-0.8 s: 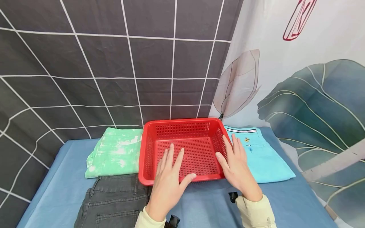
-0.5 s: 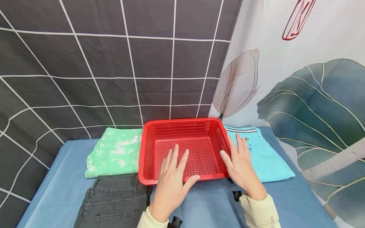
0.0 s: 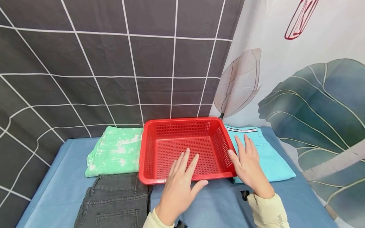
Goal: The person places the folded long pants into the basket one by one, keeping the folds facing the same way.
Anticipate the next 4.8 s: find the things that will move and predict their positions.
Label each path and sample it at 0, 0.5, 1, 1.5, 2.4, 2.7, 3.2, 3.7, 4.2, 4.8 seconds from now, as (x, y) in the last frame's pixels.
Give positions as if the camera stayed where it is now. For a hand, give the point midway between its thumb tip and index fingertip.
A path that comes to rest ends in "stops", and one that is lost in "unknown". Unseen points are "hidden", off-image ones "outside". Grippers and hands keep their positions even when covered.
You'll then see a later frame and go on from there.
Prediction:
left hand: (206, 168) (214, 174) (221, 179) (227, 182) (241, 194) (241, 195) (245, 200) stops
right hand: (235, 145) (238, 145) (241, 146) (246, 146) (248, 146) (250, 148) (256, 151) (258, 153) (258, 159) (257, 160)

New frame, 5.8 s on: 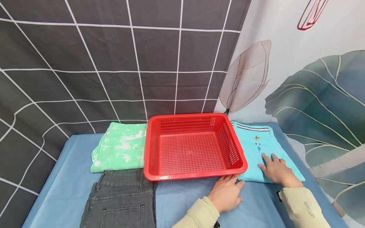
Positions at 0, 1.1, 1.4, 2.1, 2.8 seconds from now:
left hand: (248, 192) (248, 188) (250, 191) (261, 199) (259, 197)
right hand: (265, 161) (274, 145) (275, 138) (271, 132) (265, 134)

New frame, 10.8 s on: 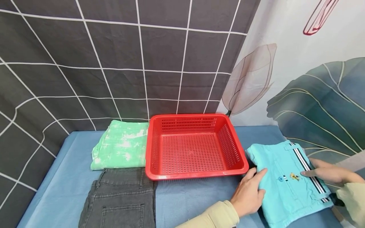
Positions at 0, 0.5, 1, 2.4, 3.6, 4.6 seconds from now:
folded light blue pants: (289, 182) (291, 181) (286, 176) (268, 166) (258, 163) (244, 158)
left hand: (270, 181) (273, 179) (268, 172) (246, 159) (230, 154) (216, 148)
right hand: (306, 165) (308, 162) (308, 157) (290, 151) (283, 149) (270, 147)

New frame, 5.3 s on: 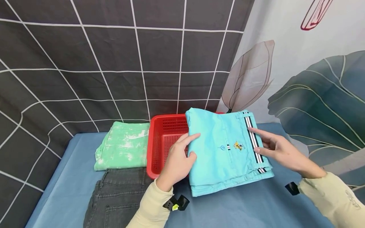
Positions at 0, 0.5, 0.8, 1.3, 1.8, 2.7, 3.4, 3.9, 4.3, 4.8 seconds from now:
folded light blue pants: (228, 150) (219, 148) (215, 147) (209, 144) (202, 142) (189, 140) (188, 143) stops
left hand: (200, 143) (194, 141) (191, 141) (183, 138) (175, 135) (163, 132) (162, 136) (163, 137) stops
right hand: (255, 138) (245, 140) (241, 141) (237, 139) (230, 137) (218, 136) (215, 138) stops

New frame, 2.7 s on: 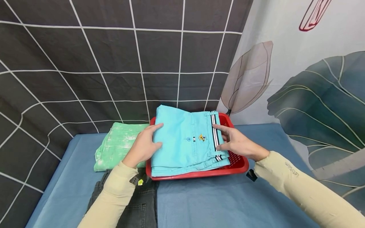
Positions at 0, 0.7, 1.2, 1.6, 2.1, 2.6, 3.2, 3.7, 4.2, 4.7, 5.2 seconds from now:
folded light blue pants: (189, 141) (188, 143) (188, 144) (189, 144) (189, 144) (189, 145) (189, 145) stops
left hand: (163, 133) (162, 136) (163, 137) (164, 138) (165, 139) (169, 145) (170, 147) (170, 150) (170, 155) (171, 157) (170, 159)
right hand: (217, 136) (214, 139) (214, 140) (214, 141) (214, 142) (214, 143) (212, 144) (211, 146) (211, 147) (212, 150) (214, 159)

